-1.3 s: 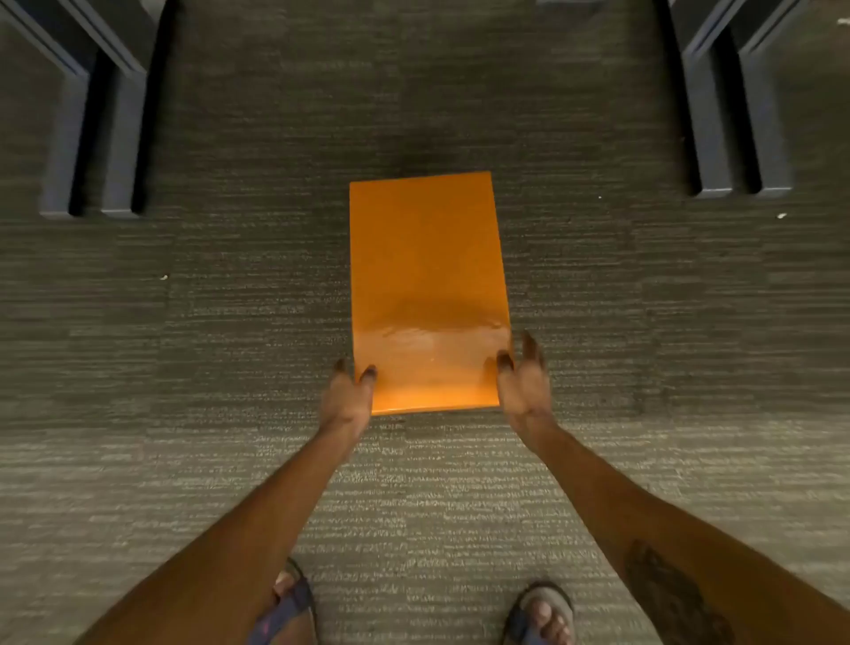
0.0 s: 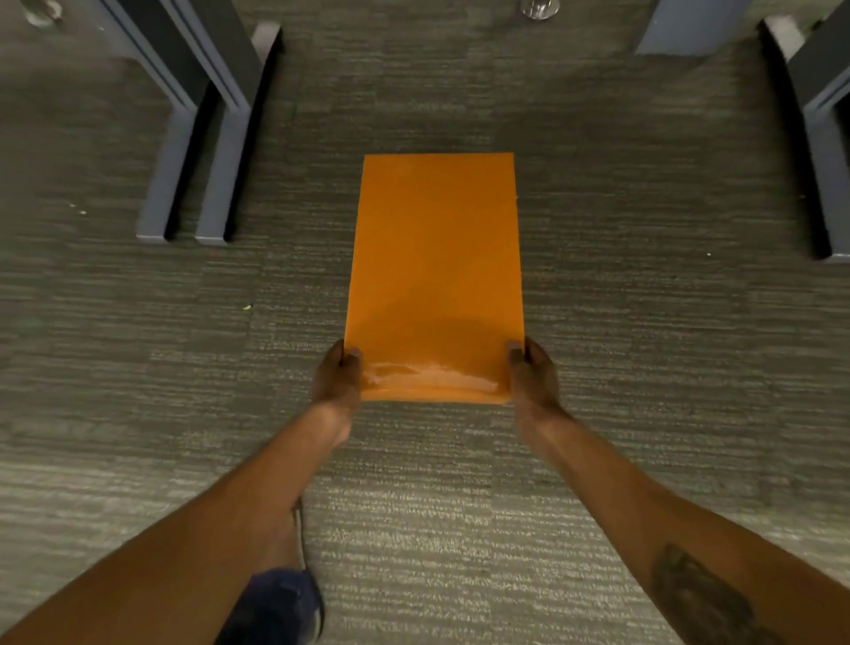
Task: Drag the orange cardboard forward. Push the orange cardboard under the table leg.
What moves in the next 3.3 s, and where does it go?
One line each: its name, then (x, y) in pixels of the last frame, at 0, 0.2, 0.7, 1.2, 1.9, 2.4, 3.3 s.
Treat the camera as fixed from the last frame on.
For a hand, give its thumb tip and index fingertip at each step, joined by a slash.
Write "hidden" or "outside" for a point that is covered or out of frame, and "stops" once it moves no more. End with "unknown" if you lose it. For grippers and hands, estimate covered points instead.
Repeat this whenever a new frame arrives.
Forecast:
orange cardboard box: (437, 273) (412, 255) (392, 235) (389, 233) (392, 238) (392, 238) (363, 204)
left hand: (354, 352)/(367, 358) (334, 329)/(347, 328) (317, 302)/(324, 304) (332, 301)/(298, 287) (330, 325)/(288, 304) (328, 312)/(290, 299) (296, 283)/(303, 285)
right hand: (514, 341)/(501, 337) (485, 315)/(477, 314) (459, 295)/(449, 297) (457, 302)/(477, 286) (487, 333)/(520, 309) (457, 319)/(482, 300) (421, 272)/(416, 273)

